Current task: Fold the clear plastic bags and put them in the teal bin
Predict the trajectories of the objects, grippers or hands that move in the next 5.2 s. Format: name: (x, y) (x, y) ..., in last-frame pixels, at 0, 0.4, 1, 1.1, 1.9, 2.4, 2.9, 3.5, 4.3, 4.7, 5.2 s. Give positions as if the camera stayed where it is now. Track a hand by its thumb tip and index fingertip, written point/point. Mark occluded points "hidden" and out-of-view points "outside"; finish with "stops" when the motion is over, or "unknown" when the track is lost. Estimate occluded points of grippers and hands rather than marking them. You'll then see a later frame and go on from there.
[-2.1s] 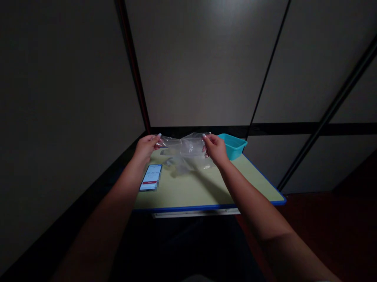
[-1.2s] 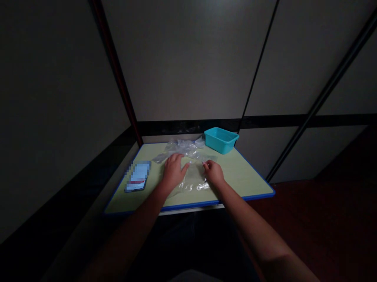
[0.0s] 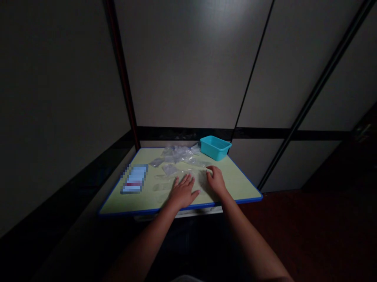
right hand: (207, 172)/(205, 169) (189, 161)/(189, 163) (188, 165)/(185, 163) (188, 165)/(185, 164) (187, 163)/(185, 161) (186, 164)/(184, 161) (183, 165)/(179, 162) (194, 152)/(187, 152) (186, 169)/(192, 175) (193, 163)/(193, 168) (195, 193)/(194, 180)

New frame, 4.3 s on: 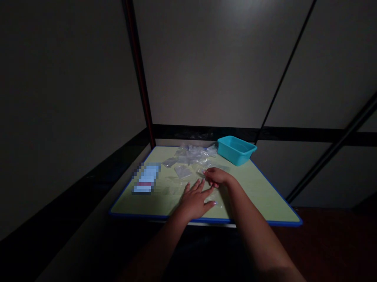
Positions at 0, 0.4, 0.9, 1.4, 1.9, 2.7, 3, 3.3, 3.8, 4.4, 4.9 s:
right hand: (199, 172)/(206, 180) (208, 166)/(208, 172) (209, 202)/(209, 186) (211, 202)/(214, 186) (211, 202)/(214, 186) unknown

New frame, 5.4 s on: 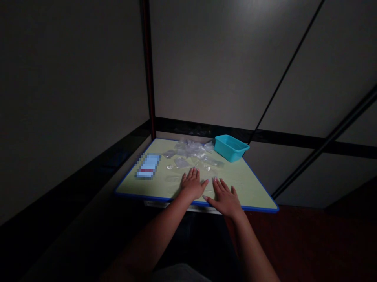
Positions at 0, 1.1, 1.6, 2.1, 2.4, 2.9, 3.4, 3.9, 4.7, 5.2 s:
left hand: (208, 179)/(199, 170) (180, 180)/(174, 168) (179, 182)/(175, 171) (180, 184)/(177, 171) (179, 181)/(179, 171) unknown
right hand: (207, 196)/(214, 179) (205, 197)/(214, 178) (205, 205)/(206, 188) (208, 203)/(211, 188) (198, 188)/(201, 175) (194, 179)/(200, 170) (207, 179)/(213, 171) (207, 180)/(213, 171) (207, 180)/(214, 171) (205, 181)/(210, 169)

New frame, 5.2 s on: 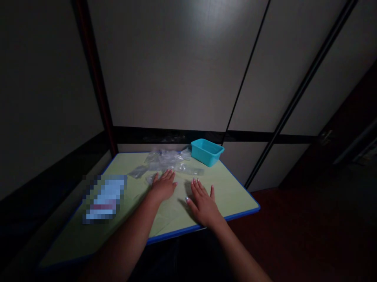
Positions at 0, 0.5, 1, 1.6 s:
right hand: (187, 199)/(191, 182) (182, 193)/(182, 182) (185, 190)/(187, 179) (198, 207)/(197, 188)

